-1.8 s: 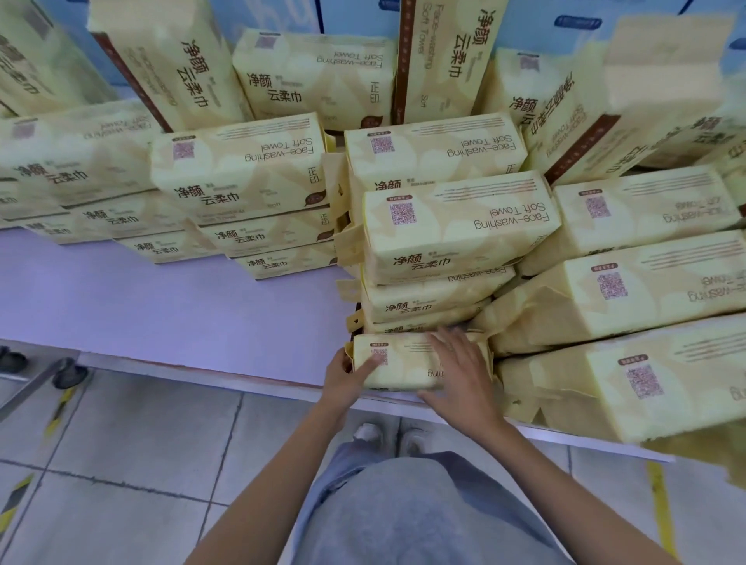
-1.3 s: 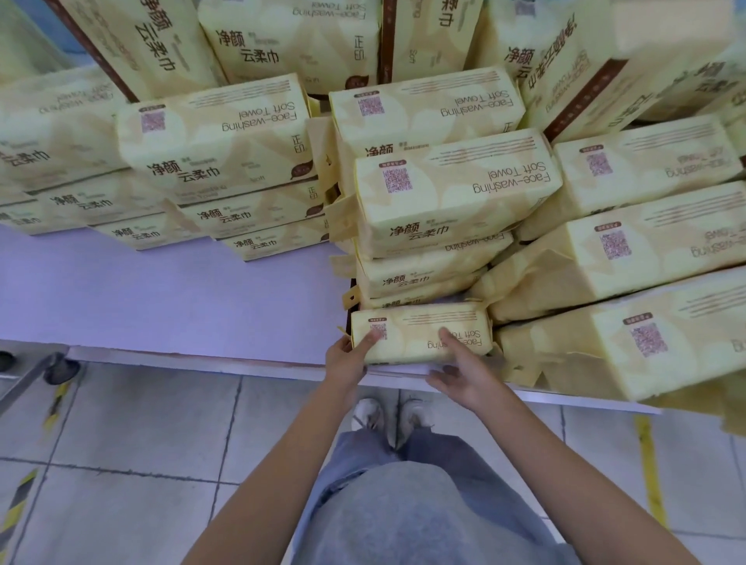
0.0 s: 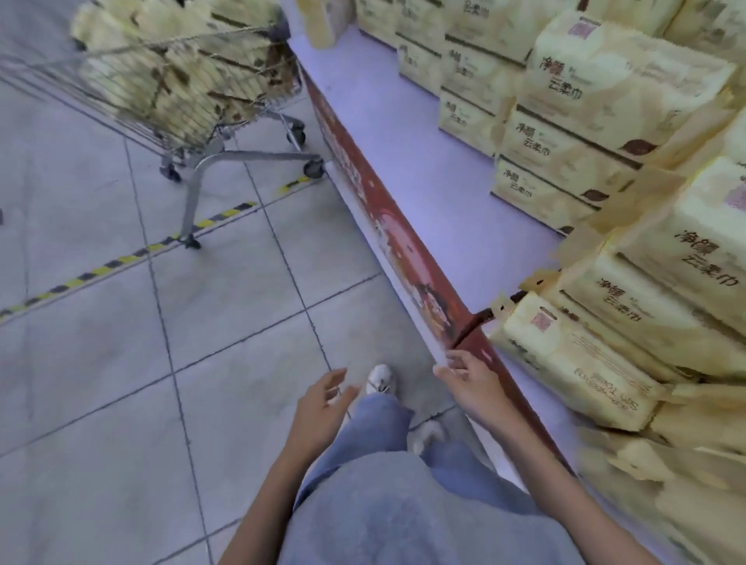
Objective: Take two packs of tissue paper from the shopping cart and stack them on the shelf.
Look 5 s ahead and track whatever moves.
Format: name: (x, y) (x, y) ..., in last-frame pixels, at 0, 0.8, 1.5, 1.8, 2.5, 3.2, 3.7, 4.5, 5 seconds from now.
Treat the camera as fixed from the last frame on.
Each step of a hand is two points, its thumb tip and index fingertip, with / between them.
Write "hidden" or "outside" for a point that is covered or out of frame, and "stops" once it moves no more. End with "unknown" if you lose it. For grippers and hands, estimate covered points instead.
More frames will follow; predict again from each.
yellow tissue pack: hidden (170, 16) (170, 16) (170, 16) (170, 16) (173, 14) (172, 3) outside outside
left hand: (355, 382)/(348, 367) (212, 248)/(213, 247) (171, 145)/(171, 149) (150, 111)/(152, 114) outside outside/(156, 23) outside/(165, 11) outside outside
right hand: (434, 366)/(442, 353) (278, 240)/(287, 226) (214, 101)/(222, 98) (186, 70)/(195, 70) outside outside outside outside outside

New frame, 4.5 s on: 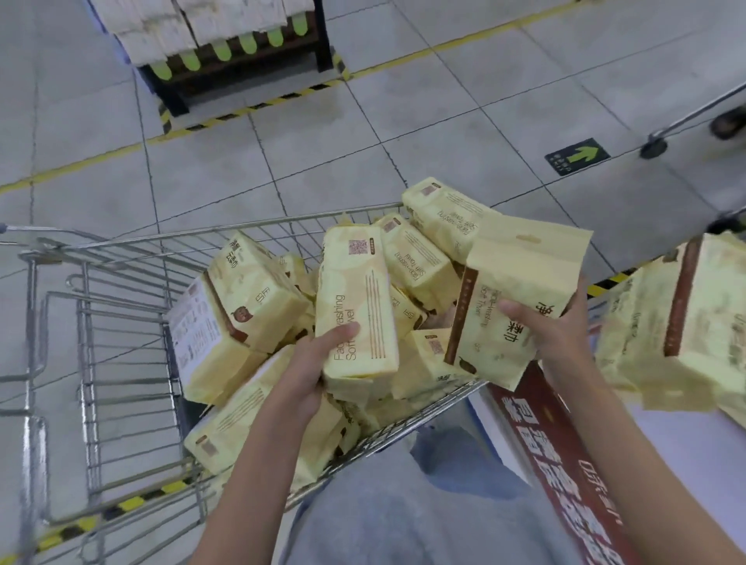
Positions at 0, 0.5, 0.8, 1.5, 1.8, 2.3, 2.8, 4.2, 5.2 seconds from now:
yellow tissue pack: (357, 309) (377, 372) (446, 448) outside outside outside hidden hidden hidden
yellow tissue pack: (513, 303) (507, 446) outside outside outside outside outside hidden hidden
left hand: (358, 330)/(362, 322) (350, 436)/(374, 390) (415, 490)/(433, 468) outside outside outside unknown
right hand: (493, 307)/(543, 263) (481, 455)/(544, 417) outside outside outside unknown

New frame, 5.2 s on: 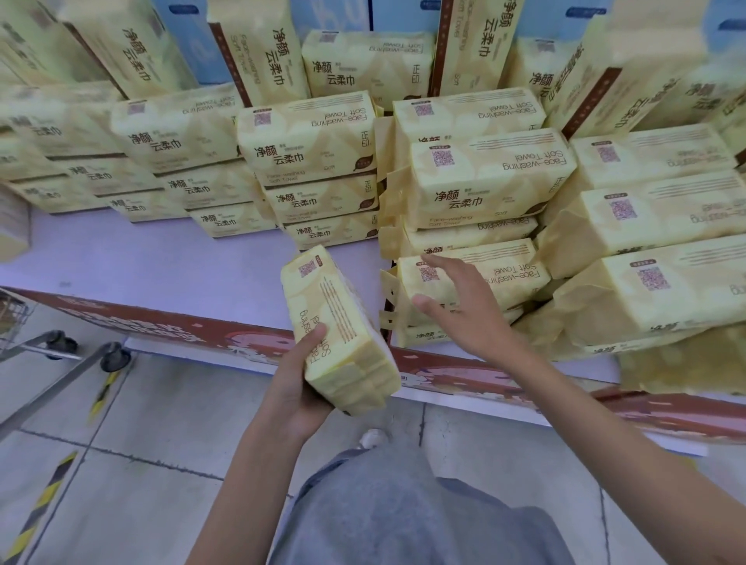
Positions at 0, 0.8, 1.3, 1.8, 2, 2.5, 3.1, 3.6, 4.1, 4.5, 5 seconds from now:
yellow tissue pack: (337, 328) (397, 284) (420, 257) (478, 232) (479, 232) (476, 236) (476, 236) hidden hidden hidden hidden
yellow tissue pack: (472, 277) (449, 304) (449, 304) (449, 304) (449, 304) (449, 304) (449, 304) (449, 304) hidden hidden hidden
left hand: (330, 327)/(346, 319) (304, 298)/(308, 317) (335, 245)/(334, 251) (427, 259)/(401, 254) (435, 270)/(403, 240) (410, 308)/(377, 284) (332, 550)/(320, 525) outside outside outside outside
right hand: (410, 295)/(420, 254) (438, 321)/(466, 255) (483, 274)/(503, 221) (514, 222)/(566, 229) (497, 237)/(558, 241) (477, 295)/(501, 280) (401, 490)/(397, 457) (223, 562)/(219, 523) (73, 523)/(82, 494) (2, 446)/(13, 431) outside

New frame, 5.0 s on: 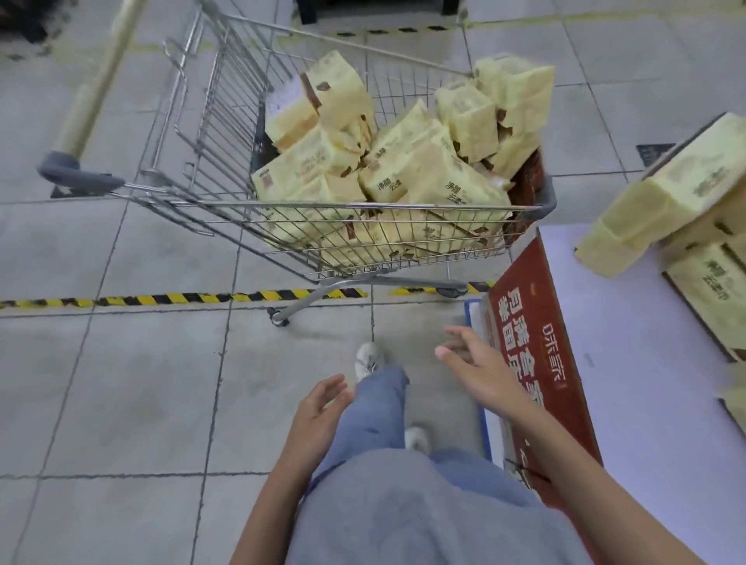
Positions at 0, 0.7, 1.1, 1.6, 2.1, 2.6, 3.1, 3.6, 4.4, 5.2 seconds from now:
yellow tissue pack with white back label: (290, 112) (290, 112) (290, 116) (290, 108) (281, 76) (320, 102) (319, 111) (369, 149) (334, 440) outside
yellow tissue pack: (337, 90) (337, 90) (334, 85) (337, 93) (366, 77) (412, 106) (400, 143) (410, 242) outside outside
left hand: (350, 391)/(348, 376) (295, 96)/(285, 98) (289, 107)/(261, 139) (288, 99)/(293, 124) (272, 70)/(282, 96) (308, 97)/(318, 131) (301, 100)/(316, 131) (344, 134)/(358, 167) (309, 427)/(325, 434) outside
right hand: (437, 347)/(440, 325) (377, 98)/(380, 99) (339, 70)/(358, 83) (330, 79)/(355, 99) (372, 63)/(383, 85) (415, 101)/(422, 117) (392, 146)/(410, 150) (387, 239)/(424, 255) outside outside

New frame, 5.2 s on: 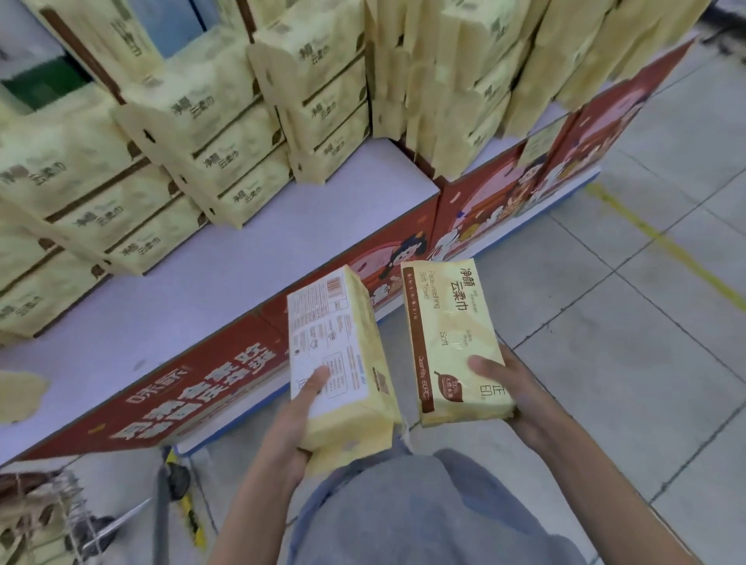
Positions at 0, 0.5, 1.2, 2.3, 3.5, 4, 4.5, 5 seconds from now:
yellow tissue pack with white back label: (340, 361) (363, 281) (325, 281) (309, 276) (325, 258) (341, 236) (358, 187) (356, 162)
yellow tissue pack: (456, 340) (487, 239) (365, 140) (352, 157) (362, 131) (374, 128) stops
left hand: (331, 375)/(340, 376) (380, 232)/(382, 248) (335, 200)/(342, 217) (303, 204)/(314, 211) (318, 181)/(329, 198) (322, 164)/(339, 173) (315, 135)/(314, 147) (329, 128)/(326, 125)
right hand: (466, 365)/(465, 337) (496, 256)/(487, 254) (384, 161)/(372, 131) (343, 159)/(356, 185) (368, 135)/(380, 156) (348, 100)/(328, 143) (370, 94)/(365, 113) (364, 92)/(369, 113)

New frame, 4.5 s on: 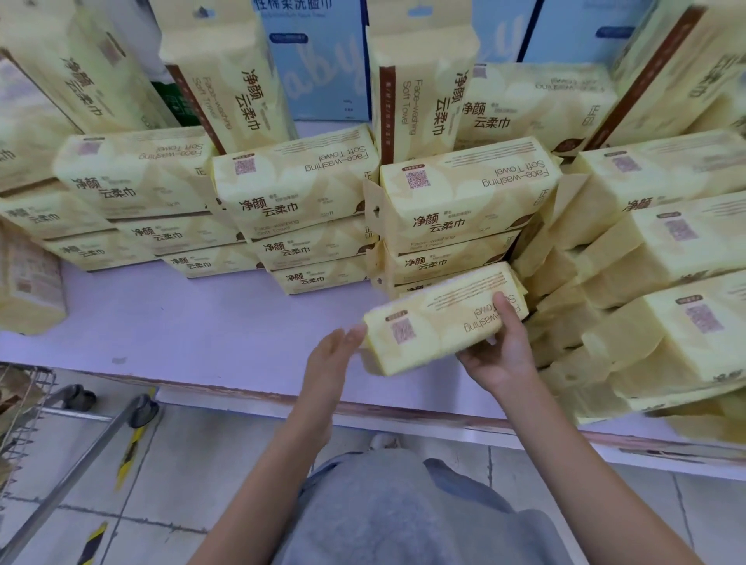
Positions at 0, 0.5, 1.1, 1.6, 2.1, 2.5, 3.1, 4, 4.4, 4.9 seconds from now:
yellow tissue pack with white back label: (443, 318) (461, 290) (456, 298) (445, 291) (441, 268) (441, 268) (441, 268) hidden hidden hidden
left hand: (363, 324)/(368, 320) (411, 298)/(412, 290) (413, 300)/(412, 295) (420, 292)/(416, 287) (424, 434)/(399, 417) outside/(377, 557) outside outside outside outside
right hand: (486, 295)/(473, 299) (490, 275)/(486, 291) (500, 271)/(494, 279) (510, 266)/(492, 277) (471, 407)/(466, 391) (474, 517)/(460, 481) outside/(253, 549) outside outside outside

